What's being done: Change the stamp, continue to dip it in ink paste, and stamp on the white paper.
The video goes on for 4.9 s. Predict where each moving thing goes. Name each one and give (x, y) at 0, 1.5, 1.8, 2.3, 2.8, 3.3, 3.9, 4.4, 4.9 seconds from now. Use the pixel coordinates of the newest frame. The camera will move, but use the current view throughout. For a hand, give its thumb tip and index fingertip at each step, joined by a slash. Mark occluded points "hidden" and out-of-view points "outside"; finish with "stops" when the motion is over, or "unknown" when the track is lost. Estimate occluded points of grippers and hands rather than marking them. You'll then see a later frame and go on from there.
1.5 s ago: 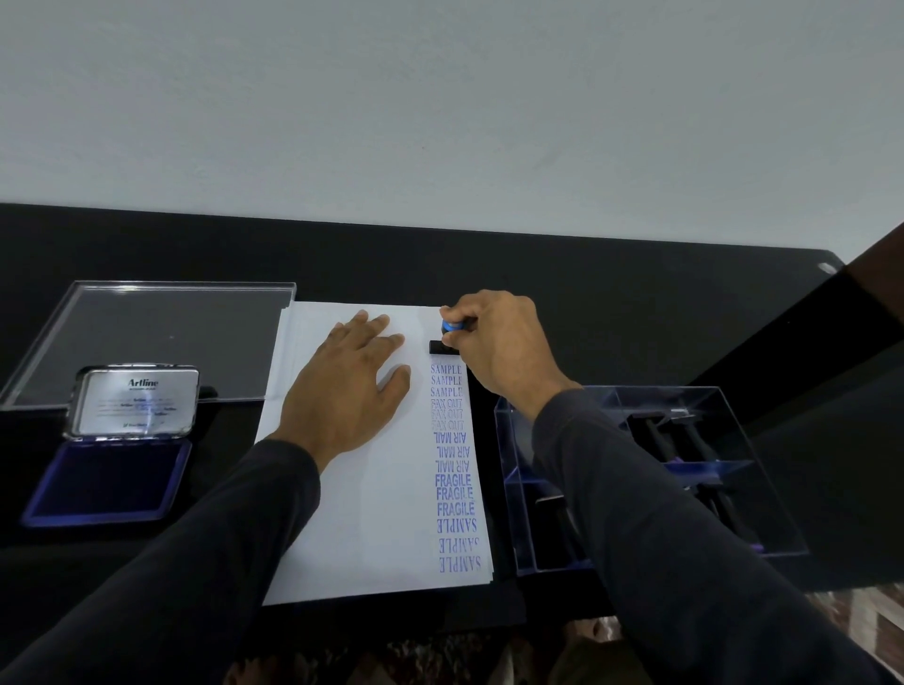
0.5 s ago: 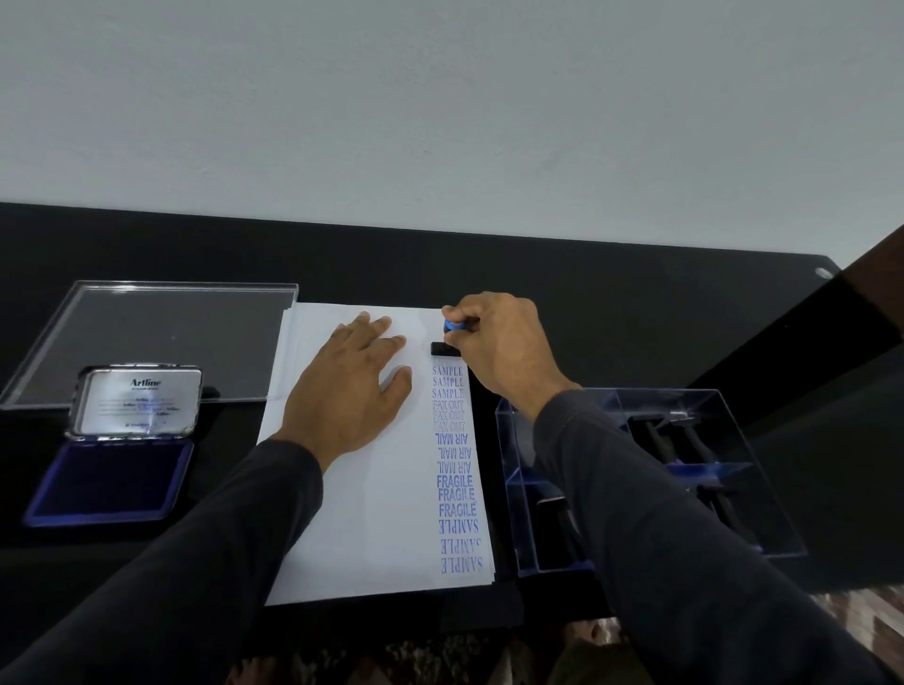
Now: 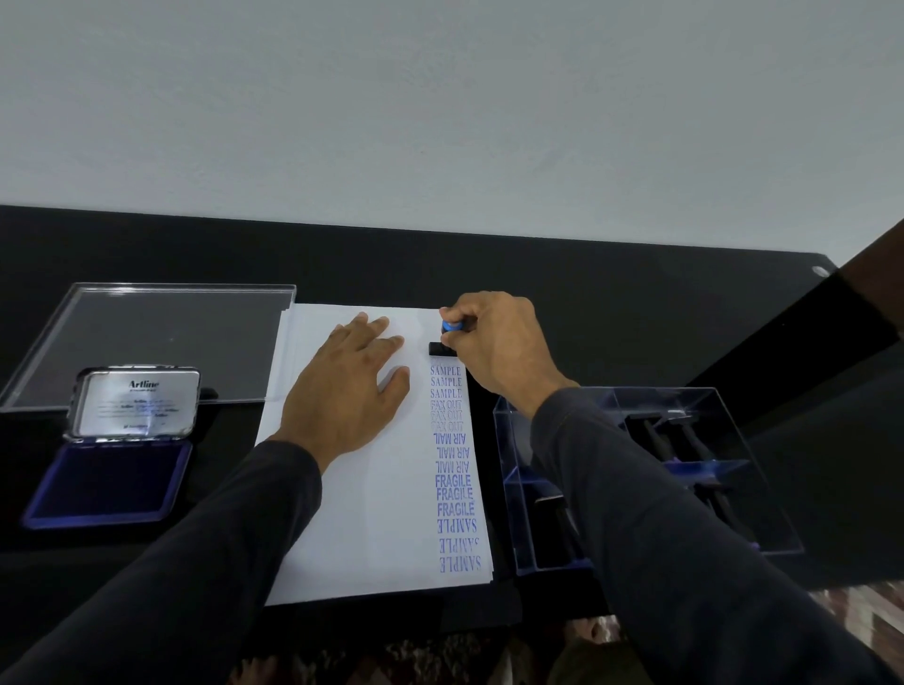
black rubber stamp with light blue cap: (449, 338) (496, 309) (500, 313) (501, 314) (501, 315) (460, 317) (243, 379) (91, 440) (75, 471)
left hand: (404, 365)/(393, 333) (404, 364)/(394, 334) (404, 365)/(394, 333) (403, 363)/(394, 331) (404, 363)/(394, 334) (381, 358)/(366, 318) (141, 435)/(121, 377) (31, 528)/outside (22, 542)/(16, 487)
right hand: (449, 332)/(447, 319) (517, 314)/(509, 299) (523, 319)/(513, 300) (523, 321)/(513, 301) (525, 321)/(515, 301) (488, 319)/(474, 297) (271, 358)/(258, 338) (89, 430)/(77, 397) (60, 469)/(51, 434)

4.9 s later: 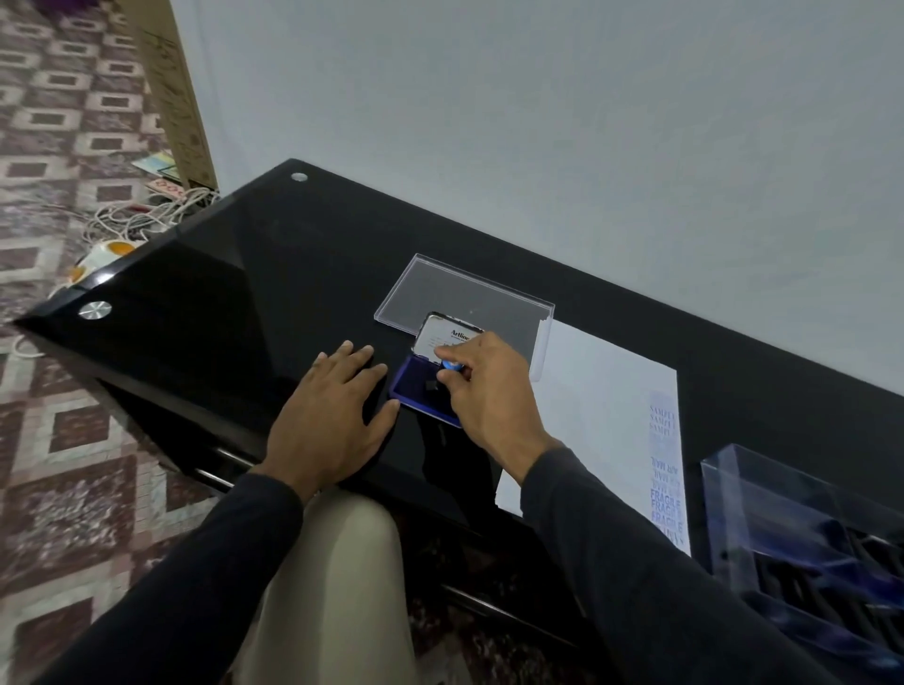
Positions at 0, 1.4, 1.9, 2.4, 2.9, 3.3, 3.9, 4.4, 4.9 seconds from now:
black rubber stamp with light blue cap: (446, 373) (443, 376) (442, 373) (442, 374) (443, 375) (442, 371) (441, 371) (442, 373) (519, 374)
left hand: (393, 403)/(380, 369) (391, 399)/(379, 367) (391, 399)/(379, 364) (391, 400)/(381, 363) (392, 399)/(380, 363) (391, 399)/(380, 362) (393, 399)/(382, 362) (392, 400)/(380, 365) (461, 393)/(450, 351)
right hand: (444, 368)/(440, 344) (442, 376)/(439, 355) (447, 366)/(440, 351) (441, 367)/(439, 346) (442, 371)/(439, 350) (442, 367)/(440, 344) (443, 365)/(440, 341) (443, 370)/(441, 344) (521, 375)/(522, 348)

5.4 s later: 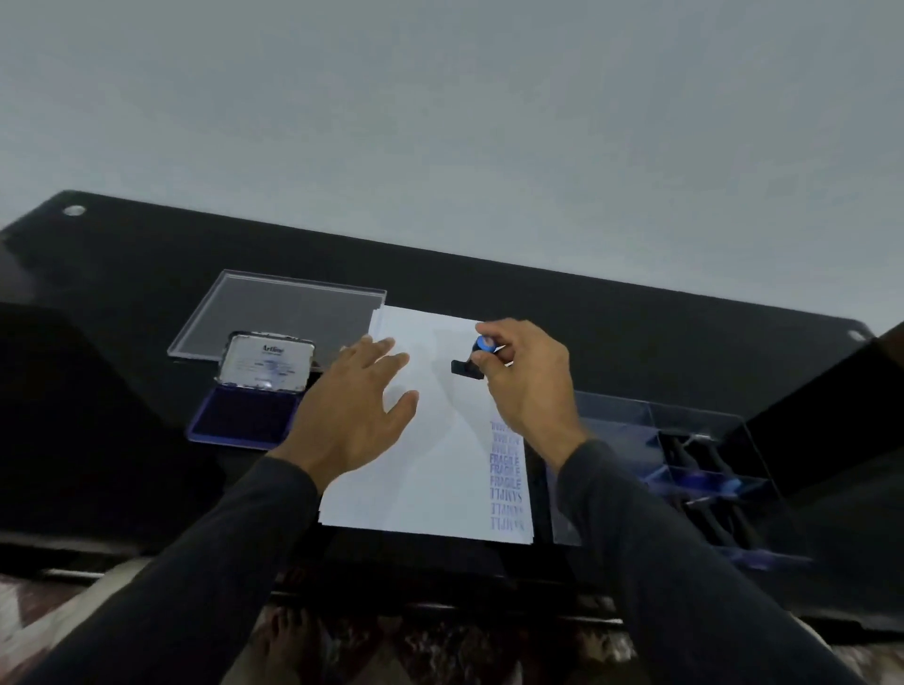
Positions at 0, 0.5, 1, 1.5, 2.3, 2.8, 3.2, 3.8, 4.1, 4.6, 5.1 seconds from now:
black rubber stamp with light blue cap: (475, 357) (523, 331) (515, 327) (512, 334) stops
left hand: (413, 389)/(403, 349) (474, 366)/(462, 333) (479, 352)/(469, 332) stops
right hand: (480, 353)/(479, 329) (528, 325)/(529, 306) (519, 319)/(518, 300) (513, 325)/(514, 307) (510, 327)/(511, 307) (514, 328)/(511, 315) (515, 329)/(513, 320) stops

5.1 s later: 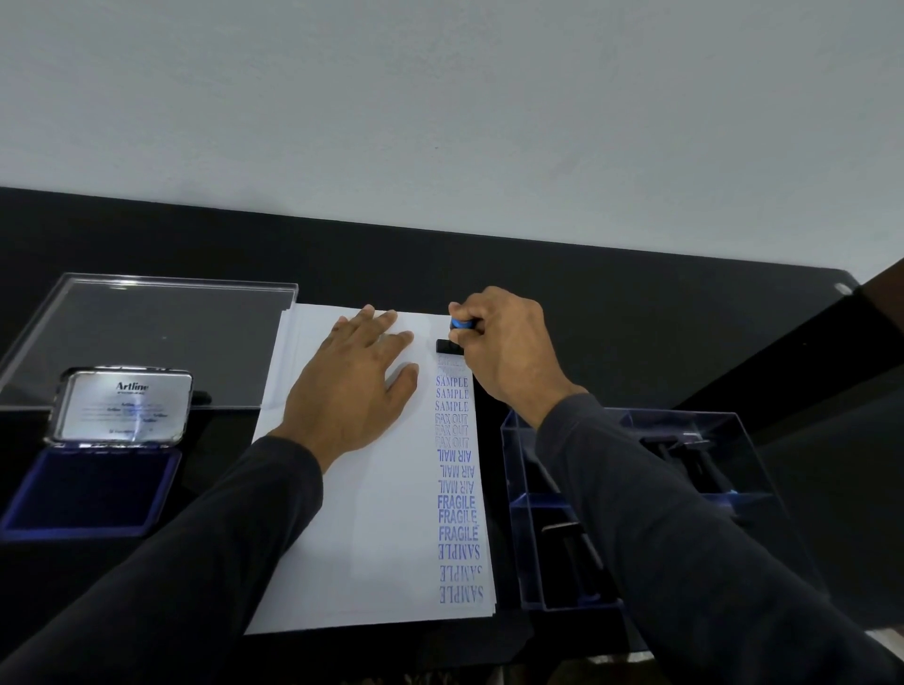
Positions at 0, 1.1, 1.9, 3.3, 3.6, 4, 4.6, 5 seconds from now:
black rubber stamp with light blue cap: (455, 335) (456, 336) (502, 330) (681, 448) (661, 445) (656, 448) (647, 459) (649, 463)
left hand: (412, 363)/(403, 331) (415, 360)/(403, 324) (414, 362)/(403, 332) (620, 465)/(610, 419) (616, 467)/(607, 420) (616, 465)/(607, 419) (614, 464)/(608, 419) (606, 460)/(602, 417)
right hand: (461, 327)/(456, 317) (460, 329)/(456, 317) (531, 328)/(527, 314) (712, 457)/(708, 443) (690, 461)/(689, 445) (694, 478)/(693, 469) (690, 471)/(682, 486) (690, 468)/(675, 481)

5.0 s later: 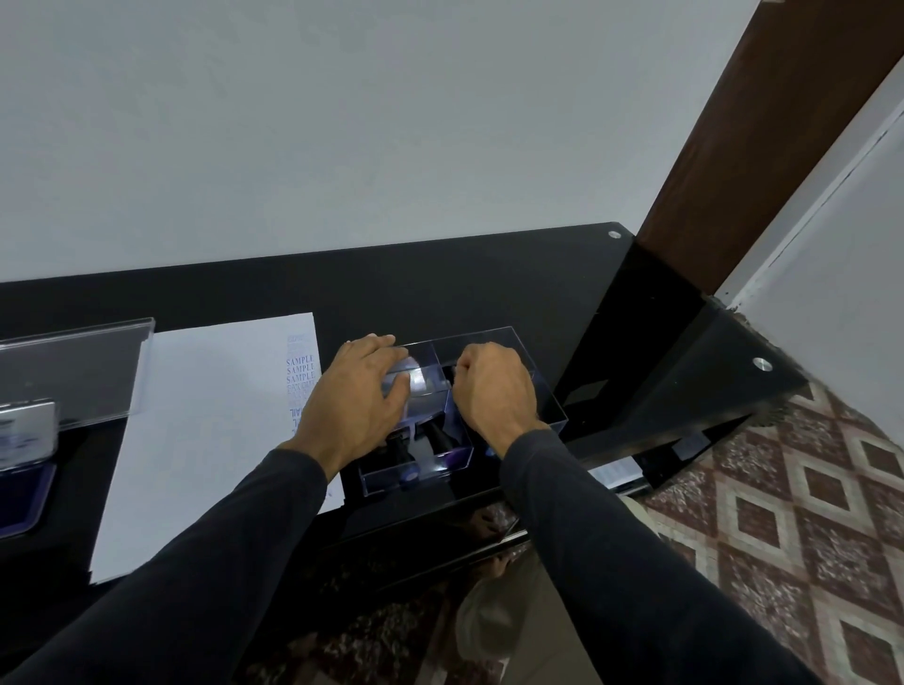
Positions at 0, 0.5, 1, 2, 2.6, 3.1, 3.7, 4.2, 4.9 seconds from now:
black rubber stamp with dark blue cap: (405, 453) (405, 453) (401, 446) (392, 432) (337, 399) (127, 439) outside outside outside
left hand: (403, 373)/(401, 347) (348, 425)/(346, 392) (342, 471)/(335, 440) (344, 472)/(336, 441) (296, 448)/(286, 416) (83, 493)/(63, 457) outside outside outside
right hand: (469, 366)/(463, 379) (418, 397)/(416, 385) (365, 445)/(389, 467) (392, 437)/(381, 419) (325, 401)/(322, 388) (103, 441)/(92, 421) outside outside outside

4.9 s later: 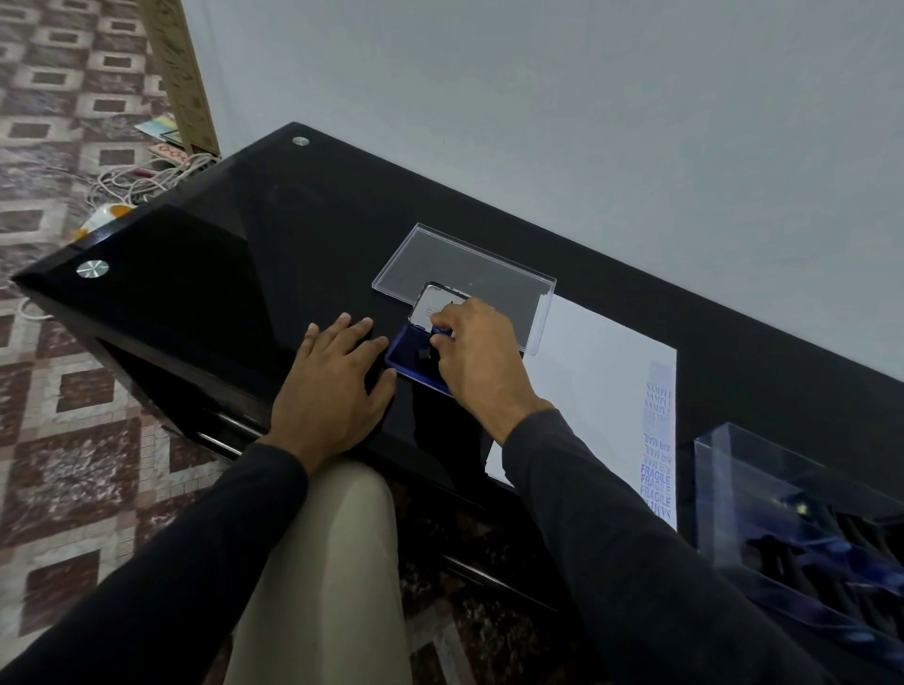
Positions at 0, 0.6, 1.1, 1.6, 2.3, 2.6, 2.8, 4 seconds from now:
right hand: (434, 335)/(434, 324) (436, 334)/(434, 322) (436, 338)/(435, 329) (438, 328)/(433, 325) (439, 334)/(435, 326) (438, 335)/(435, 322) (437, 340)/(437, 328) (456, 328)/(452, 319)

